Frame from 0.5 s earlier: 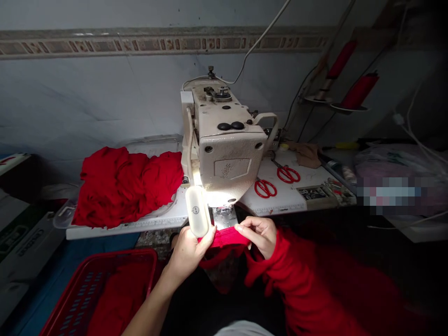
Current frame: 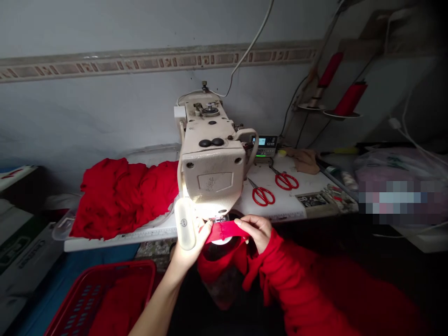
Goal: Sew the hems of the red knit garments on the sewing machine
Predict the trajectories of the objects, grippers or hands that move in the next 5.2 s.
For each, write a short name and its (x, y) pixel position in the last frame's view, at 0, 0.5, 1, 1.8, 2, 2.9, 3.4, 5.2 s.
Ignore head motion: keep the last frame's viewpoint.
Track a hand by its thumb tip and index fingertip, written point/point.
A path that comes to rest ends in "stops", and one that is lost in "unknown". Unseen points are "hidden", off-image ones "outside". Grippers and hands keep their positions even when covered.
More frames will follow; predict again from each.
red knit garment: (223, 246) (222, 244) (211, 245) (227, 287) (225, 274) (219, 258) (221, 253) hidden
left hand: (211, 220)/(211, 223) (204, 229)/(206, 229) (202, 239)/(200, 245) (222, 270)/(217, 278) (215, 257)/(217, 253) (209, 226)/(207, 229) (207, 222)/(208, 222) (187, 254)/(190, 254)
right hand: (236, 219)/(238, 227) (239, 225)/(239, 233) (218, 263)/(220, 259) (229, 272)/(231, 276) (230, 254)/(232, 262) (235, 223)/(237, 232) (237, 221)/(239, 230) unknown

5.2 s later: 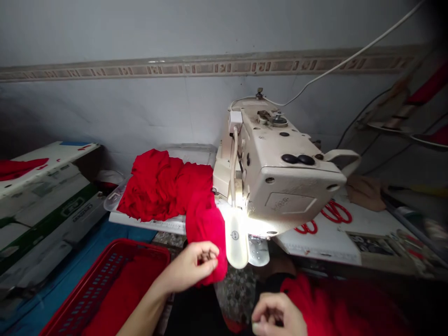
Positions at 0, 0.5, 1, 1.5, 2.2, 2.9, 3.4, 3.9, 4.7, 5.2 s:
red knit garment: (206, 231) (233, 315) (254, 328) (251, 323) (249, 306) (257, 282) (258, 278) (250, 270) (251, 309) (255, 307)
left hand: (218, 263)/(220, 265) (220, 311)/(220, 298) (251, 335)/(246, 328) (250, 303)/(247, 312) (237, 277)/(244, 276) (245, 237)/(241, 236) (249, 233)/(248, 235) (234, 251)/(232, 253) (245, 293)/(241, 296) (248, 285)/(244, 285)

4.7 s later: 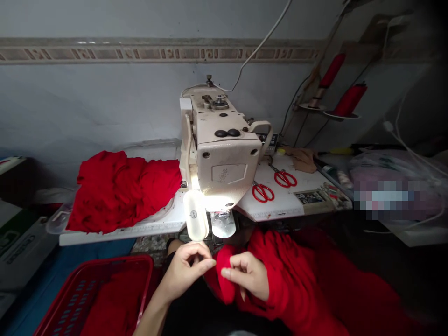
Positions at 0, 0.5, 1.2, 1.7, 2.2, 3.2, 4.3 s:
red knit garment: (224, 273) (229, 271) (225, 258) (230, 244) (230, 259) (231, 300) (229, 279)
left hand: (217, 262)/(215, 266) (221, 255)/(219, 257) (213, 233)/(213, 240) (215, 213)/(215, 212) unknown
right hand: (219, 272)/(232, 286) (235, 256)/(236, 263) (237, 231)/(236, 238) (242, 214)/(242, 220) (246, 231)/(245, 234) (245, 298)/(246, 297) (237, 269)/(241, 272)

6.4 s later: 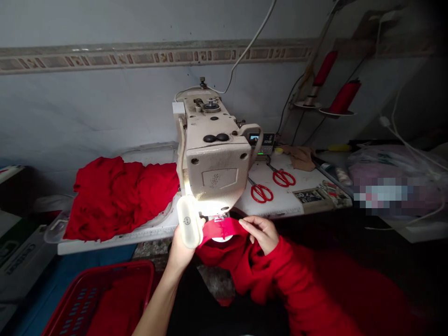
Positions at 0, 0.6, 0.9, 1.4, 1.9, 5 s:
red knit garment: (220, 245) (207, 252) (231, 278) (229, 283) (223, 273) hidden
left hand: (205, 224)/(204, 221) (201, 243)/(205, 245) (226, 281)/(224, 281) (221, 263)/(218, 272) (210, 250)/(218, 251) (192, 259)/(190, 261)
right hand: (242, 223)/(241, 225) (214, 271)/(216, 254) (227, 277)/(238, 290) (233, 266)/(234, 272) (232, 249)/(232, 257) unknown

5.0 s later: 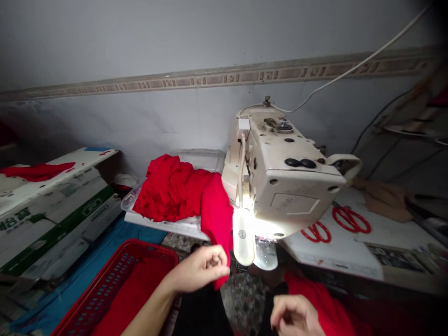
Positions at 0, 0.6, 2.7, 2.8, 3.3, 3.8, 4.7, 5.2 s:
red knit garment: (217, 219) (254, 323) (264, 269) (256, 268) (240, 266) (272, 326) (264, 303) (269, 279)
left hand: (230, 272)/(227, 273) (239, 309)/(231, 309) unknown

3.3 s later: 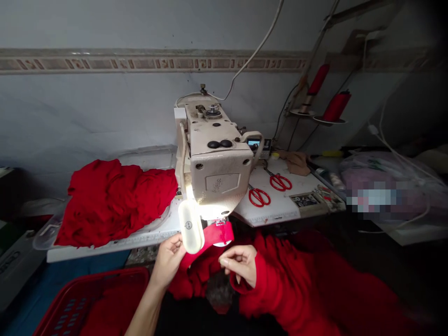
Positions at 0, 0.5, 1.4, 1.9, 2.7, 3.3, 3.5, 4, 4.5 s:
red knit garment: (203, 254) (234, 291) (225, 276) (227, 254) (215, 254) (220, 281) (220, 275) (226, 266) (219, 291)
left hand: (192, 240)/(190, 243) (230, 276)/(228, 274) (210, 251)/(216, 255) (209, 227)/(206, 227) (196, 253)/(194, 264) (208, 280)/(214, 279) (196, 273)/(207, 258) (178, 261)/(184, 249) (228, 299)/(221, 321)
right hand: (219, 261)/(219, 261) (230, 297)/(240, 300) (232, 248)/(233, 258) (237, 223)/(238, 233) (240, 248)/(239, 248) (217, 289)/(221, 291) (221, 290)/(224, 295) (248, 247)/(249, 255) (226, 285)/(221, 272)

